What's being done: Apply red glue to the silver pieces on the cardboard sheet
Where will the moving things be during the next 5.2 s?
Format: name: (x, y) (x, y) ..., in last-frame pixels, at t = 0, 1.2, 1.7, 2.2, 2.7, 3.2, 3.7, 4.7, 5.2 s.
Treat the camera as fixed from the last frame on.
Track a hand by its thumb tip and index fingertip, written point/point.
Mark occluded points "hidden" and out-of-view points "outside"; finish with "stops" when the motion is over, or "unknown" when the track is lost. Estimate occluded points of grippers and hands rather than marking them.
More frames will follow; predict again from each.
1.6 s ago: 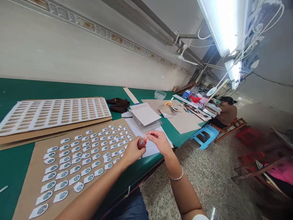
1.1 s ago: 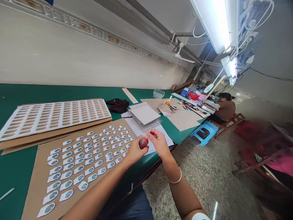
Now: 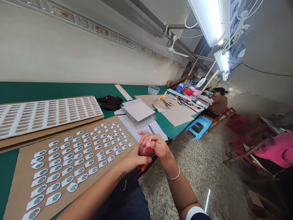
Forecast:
red glue squeeze bottle: (145, 150) (130, 184) (120, 164) (125, 176) (121, 190) (130, 156) (137, 181) (143, 164) (138, 154)
left hand: (141, 160)/(142, 155) (131, 199)/(136, 192) (122, 176)/(124, 164) (125, 205)/(127, 191) (122, 212)/(129, 188) (125, 160)/(127, 156) (130, 194)/(135, 192) (140, 175)/(144, 163) (137, 162)/(135, 159)
right hand: (140, 145)/(135, 148) (145, 185)/(142, 182) (116, 165)/(115, 164) unknown

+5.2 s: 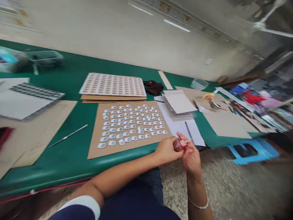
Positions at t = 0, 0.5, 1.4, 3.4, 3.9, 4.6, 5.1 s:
red glue squeeze bottle: (178, 145) (174, 141) (194, 120) (217, 116) (195, 117) (162, 118) (165, 109)
metal tweezers: (69, 136) (69, 136) (69, 136) (69, 136) (69, 136) (73, 132) (65, 117)
left hand: (175, 153)/(171, 149) (173, 155)/(168, 140) (149, 94)/(147, 92) (135, 82)/(133, 79) (71, 115)/(71, 115) (61, 135)/(58, 138) (62, 122)/(64, 126)
right hand: (179, 150)/(172, 141) (167, 148)/(171, 137) (192, 120)/(187, 118) (220, 116)/(216, 112) unknown

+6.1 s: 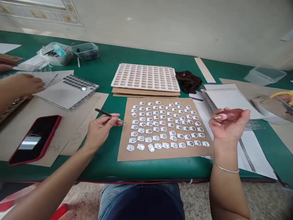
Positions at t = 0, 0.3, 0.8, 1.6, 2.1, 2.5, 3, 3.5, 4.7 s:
red glue squeeze bottle: (230, 115) (204, 104) (145, 113) (137, 126) (132, 129) stops
metal tweezers: (110, 116) (107, 127) (114, 165) (120, 165) stops
left hand: (107, 119)/(110, 118) (104, 129)/(107, 130) (112, 157)/(117, 151) (112, 159)/(118, 153) stops
right hand: (243, 112)/(222, 112) (211, 99)/(196, 100) (133, 112)/(134, 114) (121, 133)/(126, 127) (117, 136)/(122, 130) (116, 137)/(122, 132) (116, 137)/(121, 132) stops

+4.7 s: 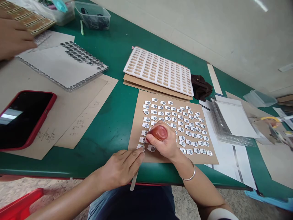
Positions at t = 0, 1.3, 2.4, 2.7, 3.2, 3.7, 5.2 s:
red glue squeeze bottle: (158, 133) (158, 132) (161, 130) (162, 131) (163, 132) (163, 133) (168, 141)
metal tweezers: (136, 171) (136, 171) (136, 172) (136, 172) (136, 171) (134, 164) (133, 152)
left hand: (130, 163)/(136, 156) (128, 163)/(136, 156) (128, 162)/(136, 155) (128, 162)/(136, 156) (128, 161)/(137, 155) (128, 155)/(138, 152) (131, 150)/(138, 146)
right hand: (138, 137)/(143, 135) (138, 136)/(143, 134) (141, 133)/(146, 132) (142, 132)/(147, 131) (142, 135)/(148, 131) (143, 136)/(149, 133) (150, 143)/(157, 135)

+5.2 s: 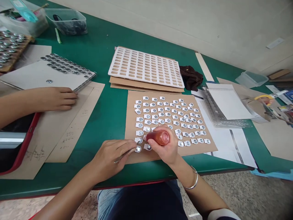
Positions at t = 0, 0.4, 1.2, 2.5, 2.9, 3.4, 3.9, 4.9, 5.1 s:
red glue squeeze bottle: (158, 137) (158, 139) (158, 142) (158, 142) (158, 143) (159, 140) (174, 126) (159, 132) (159, 132)
metal tweezers: (125, 154) (126, 154) (126, 153) (126, 153) (126, 153) (126, 152) (130, 140) (129, 135) (130, 135)
left hand: (123, 152)/(129, 148) (123, 152)/(129, 148) (124, 153)/(129, 149) (123, 153)/(129, 149) (123, 152)/(129, 149) (123, 152)/(130, 148) (126, 144)/(130, 144) (126, 141)/(129, 142) (127, 141)/(129, 142)
right hand: (141, 142)/(147, 133) (140, 144)/(146, 135) (139, 146)/(146, 137) (140, 146)/(146, 138) (140, 146)/(146, 138) (141, 145)/(147, 137) (160, 128)/(159, 123) (142, 138)/(146, 131) (142, 138)/(145, 132)

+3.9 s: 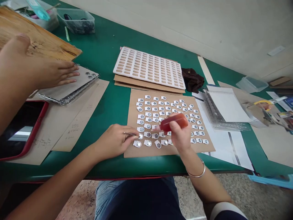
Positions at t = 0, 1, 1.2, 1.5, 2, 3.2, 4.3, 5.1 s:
red glue squeeze bottle: (173, 122) (159, 128) (159, 128) (158, 129) (158, 130) (155, 133) stops
metal tweezers: (131, 134) (131, 130) (131, 130) (131, 130) (131, 130) (131, 130) (129, 125) (129, 126)
left hand: (127, 138)/(131, 138) (128, 135)/(130, 136) (128, 135)/(130, 136) (128, 136)/(130, 136) (128, 135)/(130, 136) (128, 135)/(130, 137) (127, 132)/(128, 132) (128, 133)/(129, 133)
right hand: (161, 123)/(160, 120) (143, 133)/(146, 127) (142, 132)/(146, 127) (142, 134)/(146, 128) (141, 135)/(145, 129) (137, 139)/(143, 131) stops

